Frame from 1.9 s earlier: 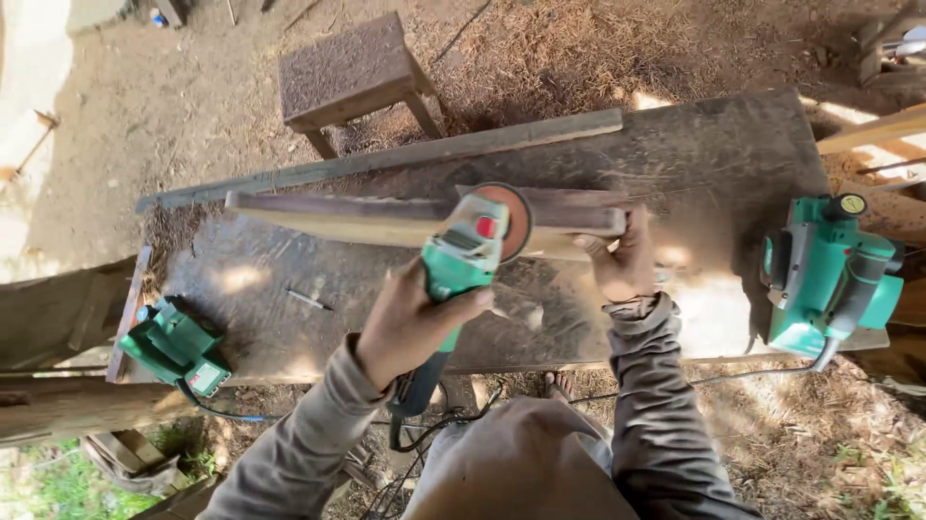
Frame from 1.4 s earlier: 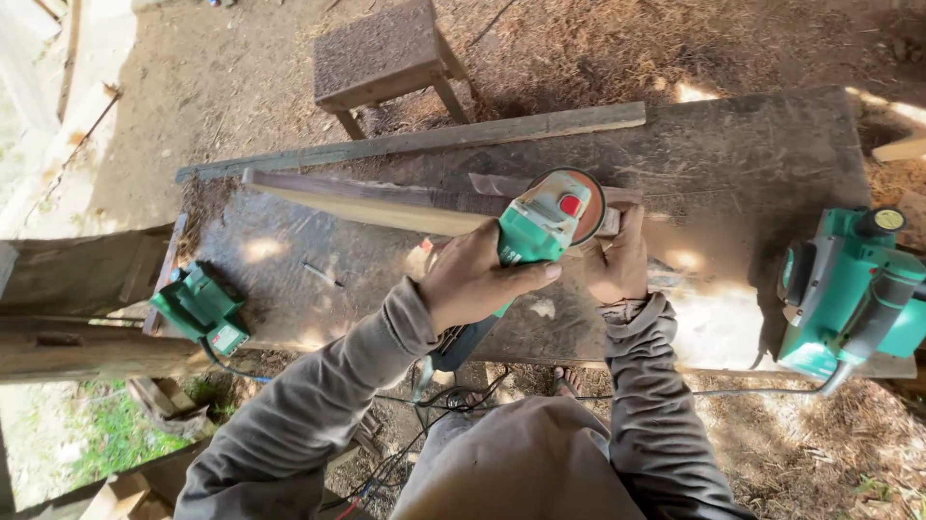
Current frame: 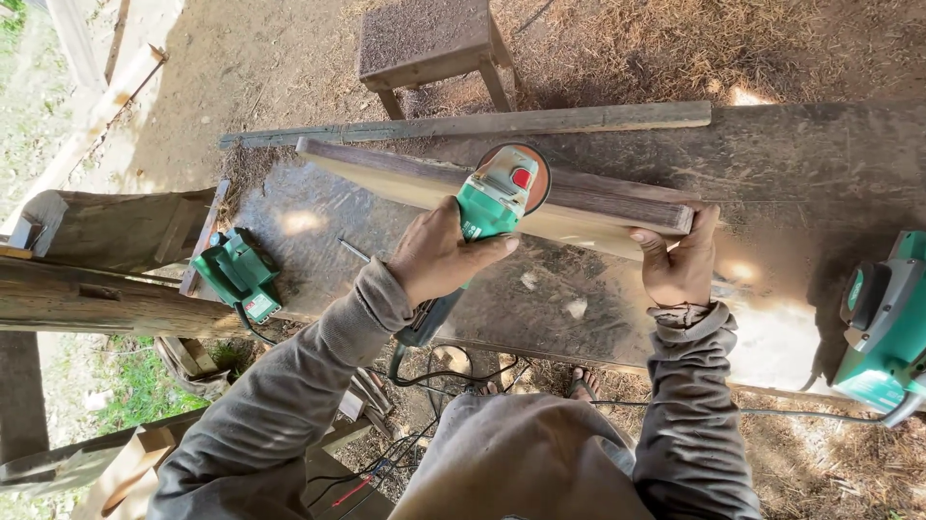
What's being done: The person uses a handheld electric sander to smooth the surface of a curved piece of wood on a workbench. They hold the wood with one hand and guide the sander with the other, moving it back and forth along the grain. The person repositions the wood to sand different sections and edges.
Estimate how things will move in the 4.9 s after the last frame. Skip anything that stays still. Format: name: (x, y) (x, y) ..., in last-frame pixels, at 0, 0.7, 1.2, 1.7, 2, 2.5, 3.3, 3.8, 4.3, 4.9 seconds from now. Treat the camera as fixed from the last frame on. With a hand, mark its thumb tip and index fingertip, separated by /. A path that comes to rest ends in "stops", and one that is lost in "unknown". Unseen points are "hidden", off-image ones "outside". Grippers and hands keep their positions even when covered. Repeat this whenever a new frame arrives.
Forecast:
green angle grinder sander: (479, 231) (434, 222) (407, 216) (586, 256) (612, 258) (613, 258) (611, 261) (568, 247) (508, 245) (453, 240)
curved two-tone wooden board: (492, 199) (495, 205) (504, 205) (501, 208) (504, 211) (506, 212) (506, 213) (504, 213) (497, 212) (512, 214)
left hand: (514, 247)/(491, 219) (468, 233)/(444, 217) (434, 219)/(433, 211) (614, 283)/(603, 253) (646, 288)/(635, 257) (646, 287)/(633, 252) (647, 292)/(634, 252) (607, 275)/(579, 236) (548, 262)/(513, 236) (491, 248)/(460, 231)
right hand: (633, 229)/(673, 203) (634, 230)/(675, 207) (639, 232)/(678, 211) (644, 247)/(680, 219) (645, 251)/(674, 224) (648, 254)/(679, 230) (643, 252)/(673, 222) (644, 241)/(684, 217) stops

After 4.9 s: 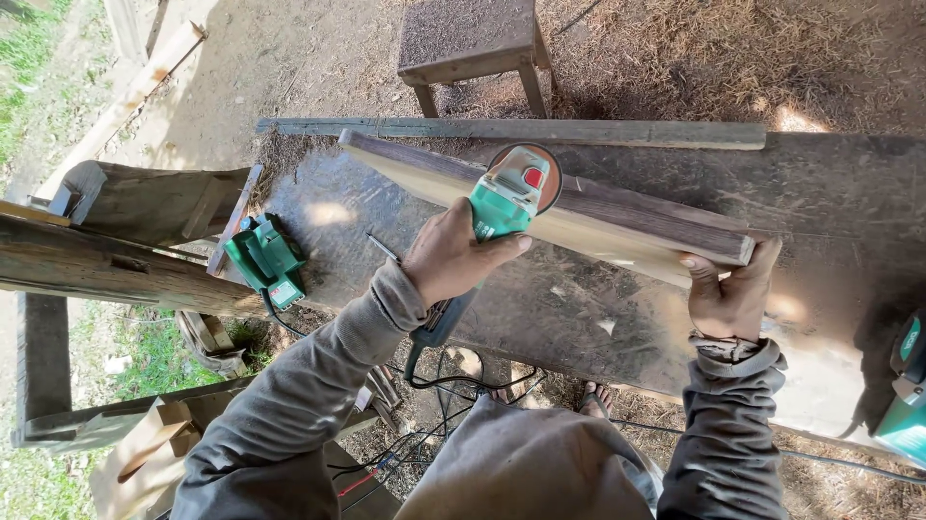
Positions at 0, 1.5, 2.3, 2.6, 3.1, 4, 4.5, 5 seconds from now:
green angle grinder sander: (488, 231) (337, 216) (322, 186) (306, 187) (326, 194) (315, 200) (331, 197) (313, 206)
curved two-tone wooden board: (547, 211) (535, 187) (539, 189) (539, 192) (538, 197) (541, 206) stops
left hand: (526, 244)/(495, 223) (350, 214)/(352, 201) (338, 197)/(318, 190) (325, 192)/(305, 191) (341, 199)/(327, 196) (316, 193)/(334, 195) (340, 210)/(329, 203) (310, 194)/(336, 196)
right hand: (686, 255)/(728, 236) (510, 187)/(536, 149) (504, 202)/(546, 183) (506, 202)/(550, 185) (503, 208)/(543, 188) (521, 219)/(553, 192) (515, 219)/(543, 191) (514, 217)/(545, 189)

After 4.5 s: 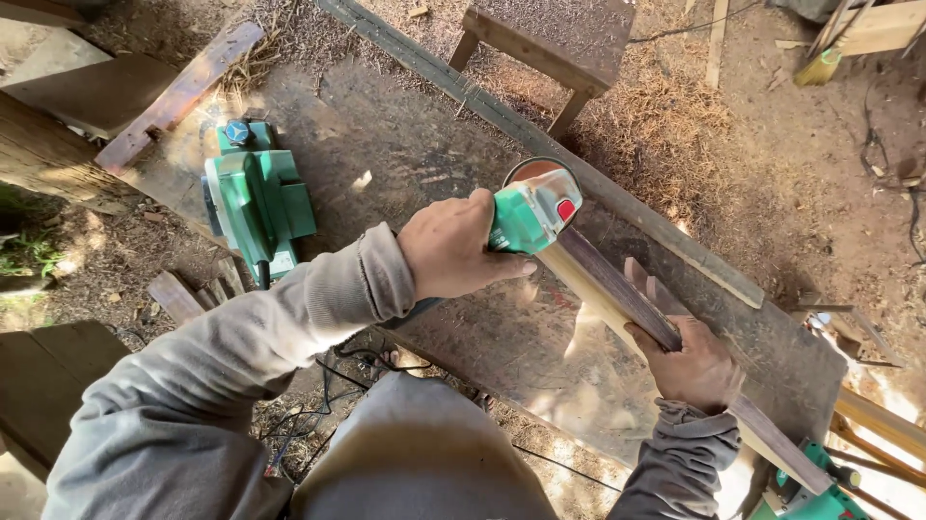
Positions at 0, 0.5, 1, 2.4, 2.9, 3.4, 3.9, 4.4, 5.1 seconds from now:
green angle grinder sander: (502, 234) (453, 218) (467, 224) (457, 218) (457, 221) (456, 221) (459, 216) (464, 211) (472, 200)
curved two-tone wooden board: (660, 335) (657, 331) (659, 329) (658, 311) (662, 314) (659, 315) (661, 321) (664, 318) (669, 319)
left hand: (525, 273)/(479, 227) (486, 222)/(481, 216) (502, 233)/(492, 221) (476, 187)/(484, 211) (472, 188)/(486, 214) (472, 188)/(483, 214) (481, 185)/(482, 214) (488, 185)/(485, 214) (509, 216)/(505, 196)
right hand: (628, 329)/(667, 321) (631, 329)/(668, 321) (634, 326)/(676, 317) (644, 320)/(684, 311) (648, 321)/(685, 317) (646, 320)/(684, 312) (644, 322)/(680, 315) (647, 317)/(678, 305) (641, 312)/(672, 296)

